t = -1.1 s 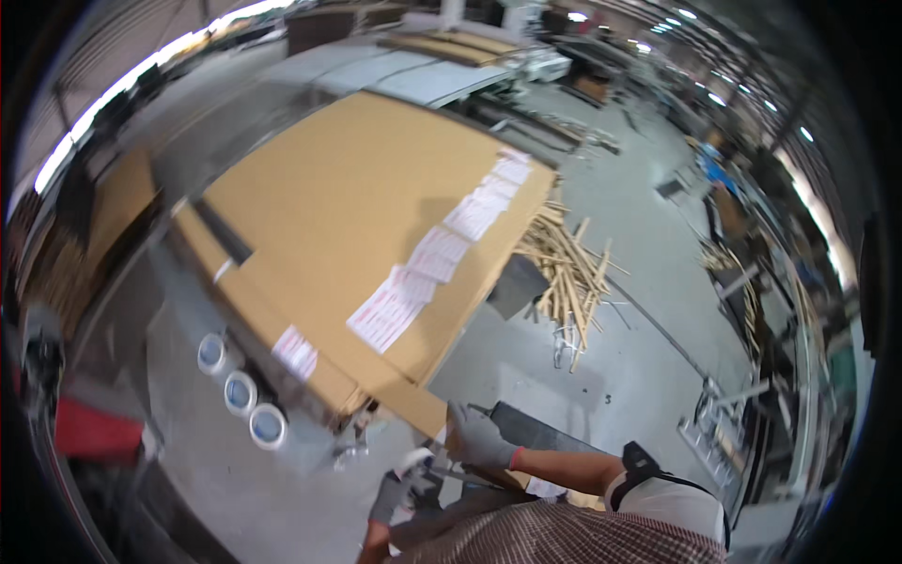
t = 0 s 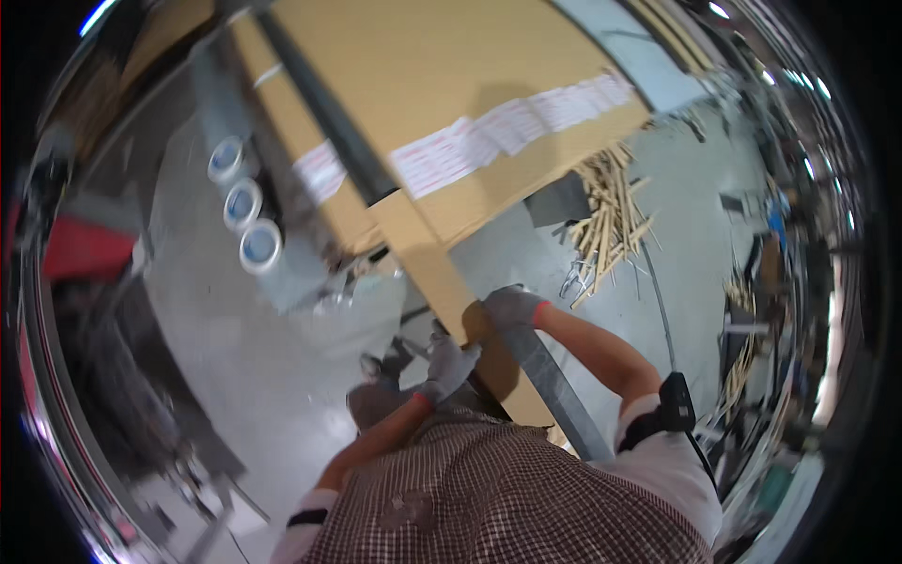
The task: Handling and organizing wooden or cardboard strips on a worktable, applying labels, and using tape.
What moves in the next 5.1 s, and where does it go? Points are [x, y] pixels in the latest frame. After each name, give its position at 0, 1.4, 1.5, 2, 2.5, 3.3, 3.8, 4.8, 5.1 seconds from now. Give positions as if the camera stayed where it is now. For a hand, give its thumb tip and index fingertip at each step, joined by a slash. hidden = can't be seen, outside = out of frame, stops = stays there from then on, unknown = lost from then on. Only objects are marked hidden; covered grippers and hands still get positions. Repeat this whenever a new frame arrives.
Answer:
taped bundle of long tan strips: [448, 293] [499, 365] [496, 389] [519, 370] [354, 296] [292, 81] [294, 99] stops
roll of tape: hidden [427, 338] [499, 298] hidden hidden hidden [404, 119] [474, 154] [465, 153]
left hand: [475, 348]/[453, 326] [440, 340]/[447, 329] [487, 325]/[486, 308] [488, 306]/[480, 285] [244, 210]/[269, 189] [365, 280]/[342, 250] [371, 244]/[343, 201] [421, 191]/[396, 206] [412, 192]/[398, 203]
right hand: [491, 328]/[496, 321] [471, 323]/[495, 279] [475, 312]/[491, 280] [515, 265]/[515, 263] [530, 417]/[512, 376] [305, 88]/[314, 90] [387, 147]/[379, 120] [472, 181]/[458, 166] [463, 179]/[454, 166]

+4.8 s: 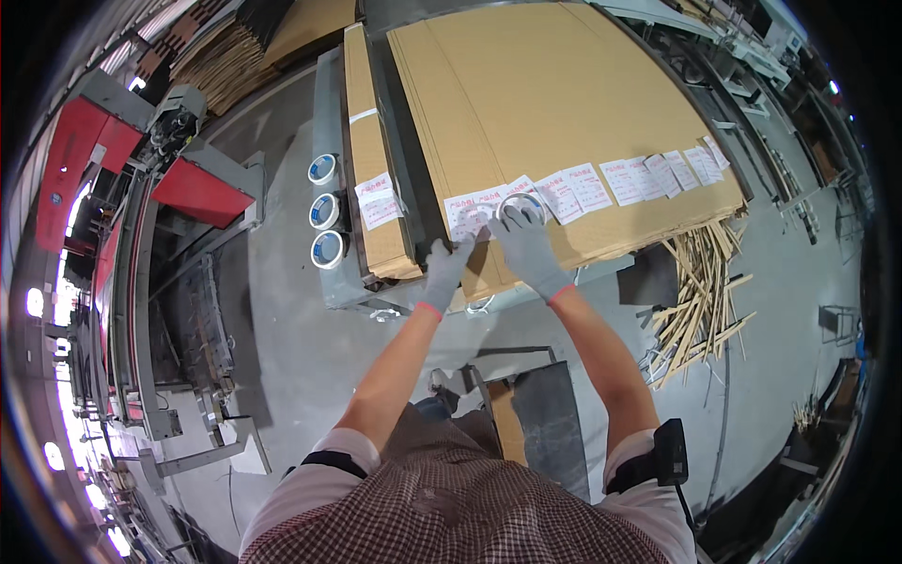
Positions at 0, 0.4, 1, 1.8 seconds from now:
roll of tape: [521, 213] [526, 210] [524, 343] hidden
white paper label with red print: [467, 217] [457, 217] [491, 328] [495, 325]
stack of loose long tan strips: [421, 134] [421, 138] [456, 200] [432, 173]
left hand: [470, 239]/[452, 247] [466, 238]/[457, 245] [495, 367]/[485, 346] [487, 341]/[494, 335]
right hand: [514, 240]/[502, 222] [518, 235]/[512, 220] [524, 365]/[499, 342] [500, 356]/[525, 319]

